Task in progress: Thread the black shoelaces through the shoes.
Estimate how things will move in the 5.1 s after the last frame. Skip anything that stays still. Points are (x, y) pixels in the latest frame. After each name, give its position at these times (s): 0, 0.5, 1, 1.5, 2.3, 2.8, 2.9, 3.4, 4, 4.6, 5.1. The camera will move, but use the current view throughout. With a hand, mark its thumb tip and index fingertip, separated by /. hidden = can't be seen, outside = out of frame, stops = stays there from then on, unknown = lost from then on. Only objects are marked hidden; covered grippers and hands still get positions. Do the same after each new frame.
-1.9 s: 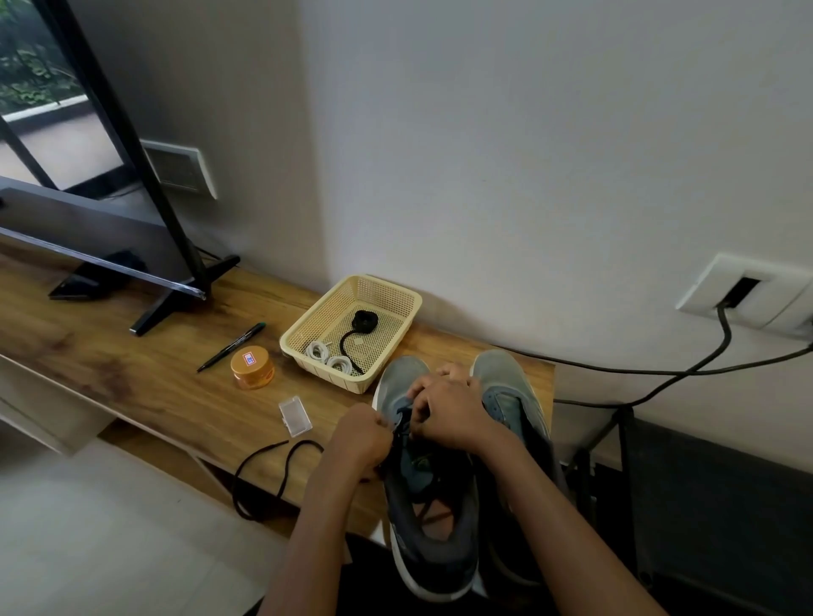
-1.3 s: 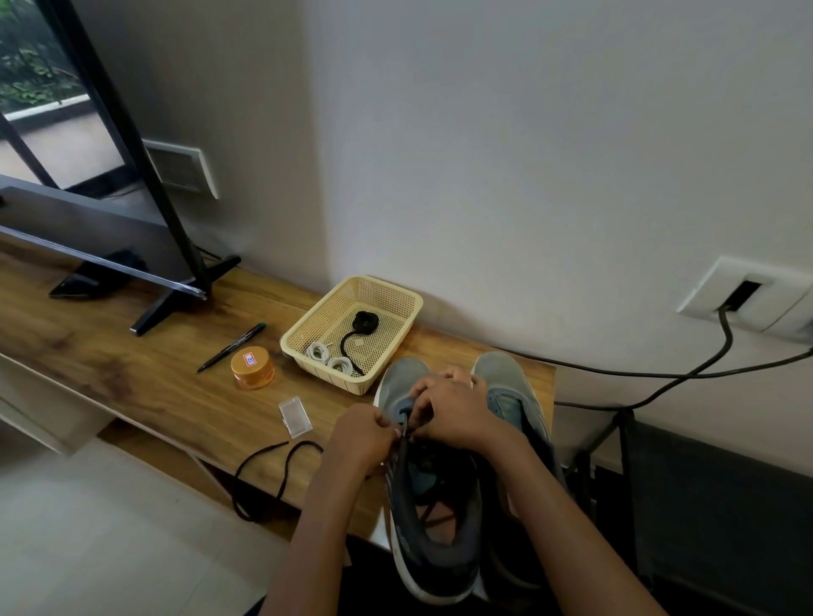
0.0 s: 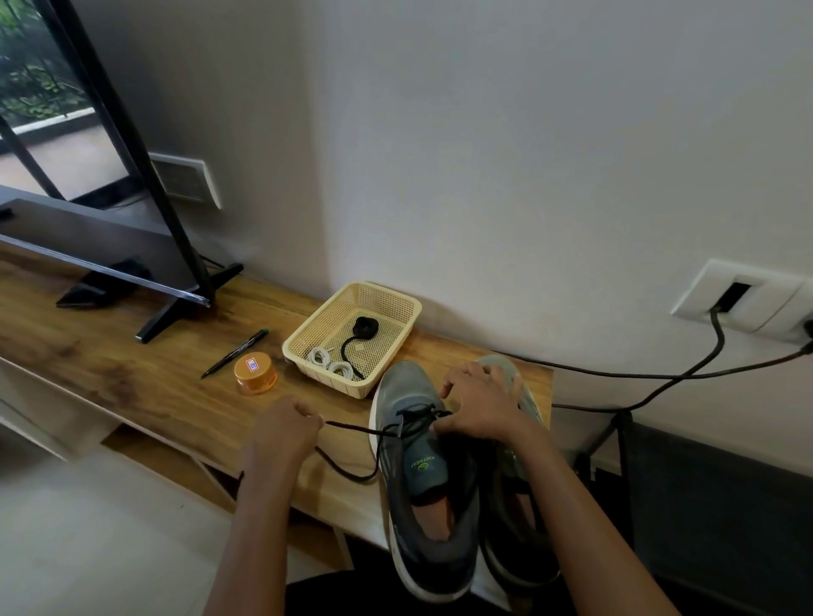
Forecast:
black shoelace: (381, 433) (405, 425) (379, 431) (407, 423) (378, 431) (406, 423) (398, 426) (378, 435) (409, 421) stops
left hand: (322, 414)/(319, 410) (390, 425)/(387, 439) (287, 412)/(280, 421) (395, 437)/(395, 437) (297, 415)/(297, 417) (390, 426)/(384, 437) (377, 428)/(368, 437) (304, 445)/(294, 436) (393, 430)/(393, 432) (362, 431)/(396, 425) (381, 429)/(395, 433)
right hand: (430, 421)/(441, 396) (438, 417)/(454, 417) (438, 421)/(458, 409) (432, 418)/(442, 413) (439, 412)/(447, 411) (434, 410)/(452, 414) (436, 410)/(451, 414) (434, 411)/(453, 410) (431, 410)/(454, 417) (429, 407)/(446, 416) (424, 407)/(455, 421)

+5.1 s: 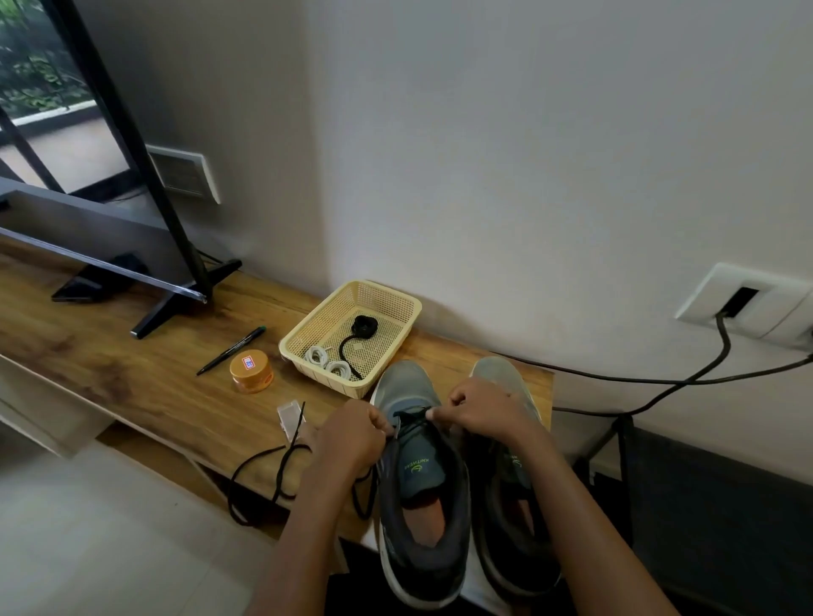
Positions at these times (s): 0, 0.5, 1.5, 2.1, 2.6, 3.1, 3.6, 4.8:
black shoelace: (408, 423) (410, 422) (411, 368) (414, 394) (426, 395) (404, 360) (423, 404) (423, 402)
left hand: (379, 431)/(393, 435) (387, 413)/(380, 413) (369, 314)/(387, 303) (405, 340)/(420, 333) (316, 298)/(316, 288) (287, 293)/(288, 286) (411, 404)/(412, 413) (421, 424)/(422, 443)
right hand: (423, 409)/(455, 424) (430, 389)/(447, 406) (424, 391)/(422, 387) (415, 350)/(414, 348) (455, 358)/(454, 360) (430, 373)/(433, 362) (436, 424)/(447, 428) (449, 422)/(461, 435)

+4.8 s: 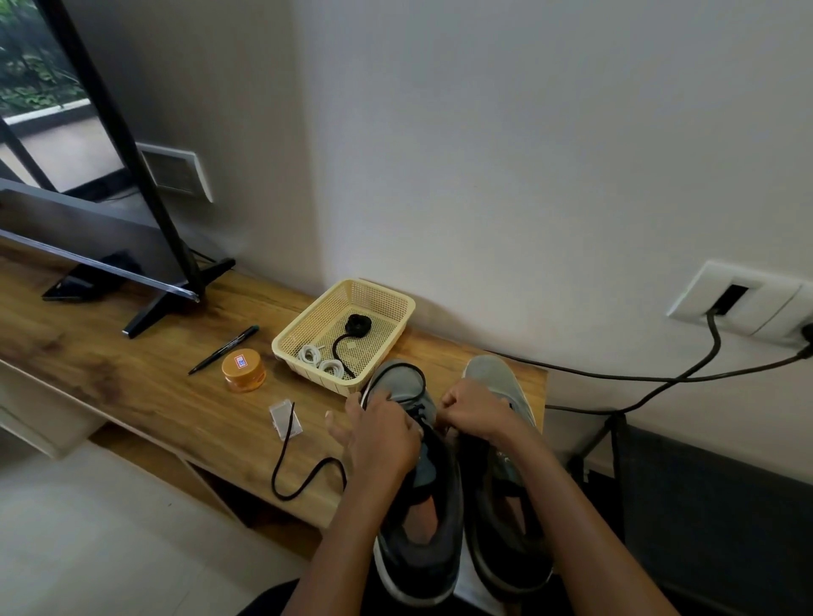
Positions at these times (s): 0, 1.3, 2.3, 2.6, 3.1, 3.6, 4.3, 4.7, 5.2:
black shoelace: (415, 400) (406, 404) (406, 404) (418, 404) (412, 405) (429, 411) (413, 412) stops
left hand: (414, 422)/(414, 441) (400, 421)/(376, 423) (394, 423)/(373, 424) (397, 427)/(375, 434) (397, 415)/(377, 424) (395, 416)/(378, 419) (391, 414)/(383, 426) (376, 414)/(367, 417) (380, 409)/(389, 414)
right hand: (442, 420)/(453, 433) (433, 411)/(432, 409) (450, 392)/(449, 394) (538, 360)/(530, 366) (437, 409)/(442, 408) (554, 377)/(553, 375) (443, 402)/(430, 405) (471, 398)/(432, 403) (444, 407)/(432, 409)

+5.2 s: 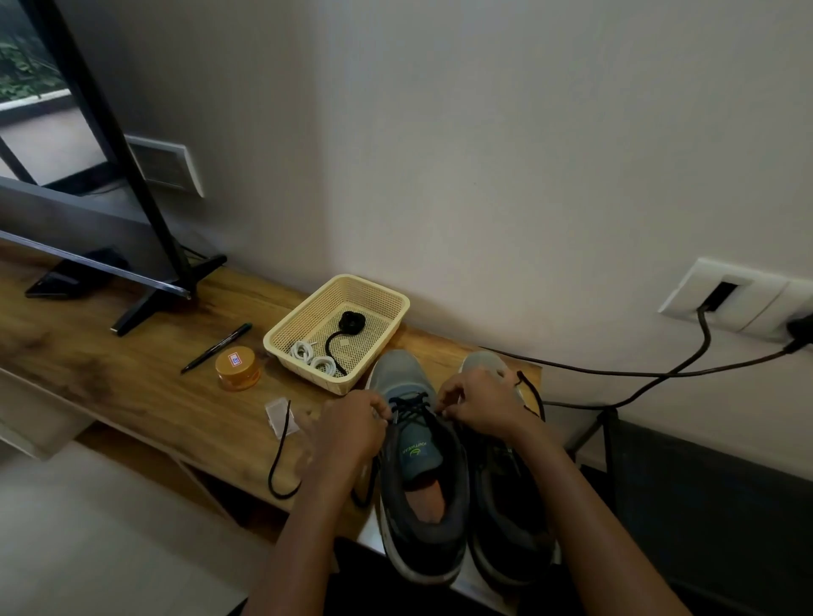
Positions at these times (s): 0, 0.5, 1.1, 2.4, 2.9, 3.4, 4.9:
black shoelace: (410, 408) (416, 404) (480, 351) (432, 392) (403, 405) (402, 421) (396, 416)
left hand: (378, 407)/(388, 412) (403, 398)/(404, 390) (503, 299)/(517, 277) (436, 331)/(434, 346) (397, 374)/(400, 391) (381, 445)/(385, 449) (388, 427)/(393, 430)
right hand: (442, 404)/(430, 407) (443, 406)/(429, 403) (503, 278)/(500, 268) (437, 348)/(424, 357) (408, 392)/(410, 390) (422, 424)/(423, 424) (406, 420)/(410, 418)

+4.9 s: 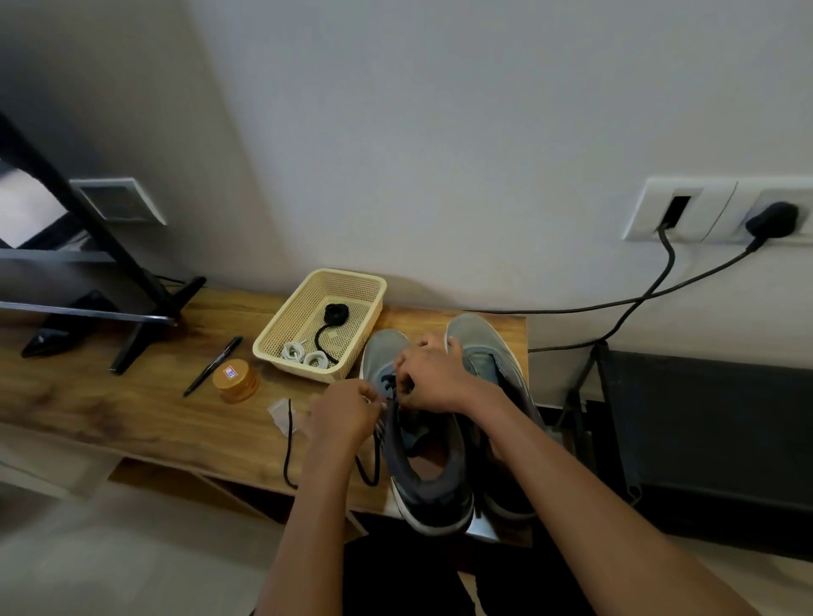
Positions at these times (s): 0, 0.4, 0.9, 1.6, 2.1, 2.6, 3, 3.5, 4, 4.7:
left hand: (383, 403)/(387, 405) (376, 397)/(371, 411) (295, 408)/(279, 419) (381, 401)/(373, 413) (352, 397)/(353, 409) (376, 398)/(374, 404) (306, 397)/(299, 406) (375, 393)/(377, 402) (315, 398)/(314, 390) (314, 407)/(307, 403)
right hand: (398, 393)/(402, 390) (424, 399)/(420, 373) (422, 402)/(423, 355) (427, 340)/(418, 340) (422, 380)/(425, 379) (417, 382)/(424, 383) (427, 376)/(436, 372) (423, 376)/(431, 372) (427, 379)/(434, 377) (424, 381)/(441, 384)

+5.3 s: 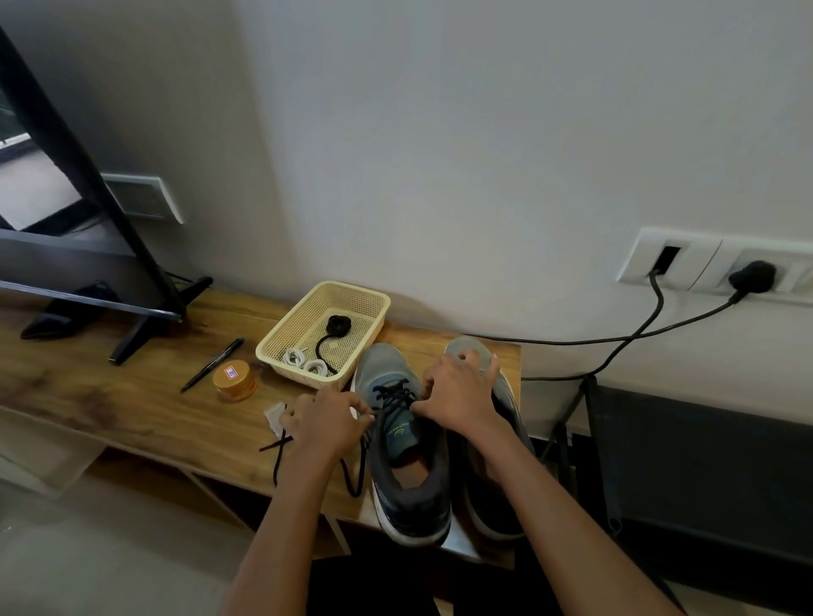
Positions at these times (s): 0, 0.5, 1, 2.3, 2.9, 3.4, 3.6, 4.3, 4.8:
black shoelace: (387, 399) (378, 408) (371, 410) (377, 376) (391, 383) (372, 388) (384, 396) (404, 390) (407, 392)
left hand: (375, 414)/(370, 418) (374, 411)/(370, 419) (362, 411)/(360, 423) (335, 288)/(362, 302) (321, 290)/(355, 298) (346, 297)/(337, 286) (373, 352)/(377, 340) (403, 401)/(402, 401) (406, 403)/(411, 405)
right hand: (409, 400)/(426, 400) (377, 401)/(391, 407) (373, 411)/(395, 411) (396, 370)/(395, 357) (414, 338)/(411, 338) (415, 374)/(432, 384) (404, 400)/(419, 399) (413, 390)/(423, 401) (422, 387)/(432, 400)

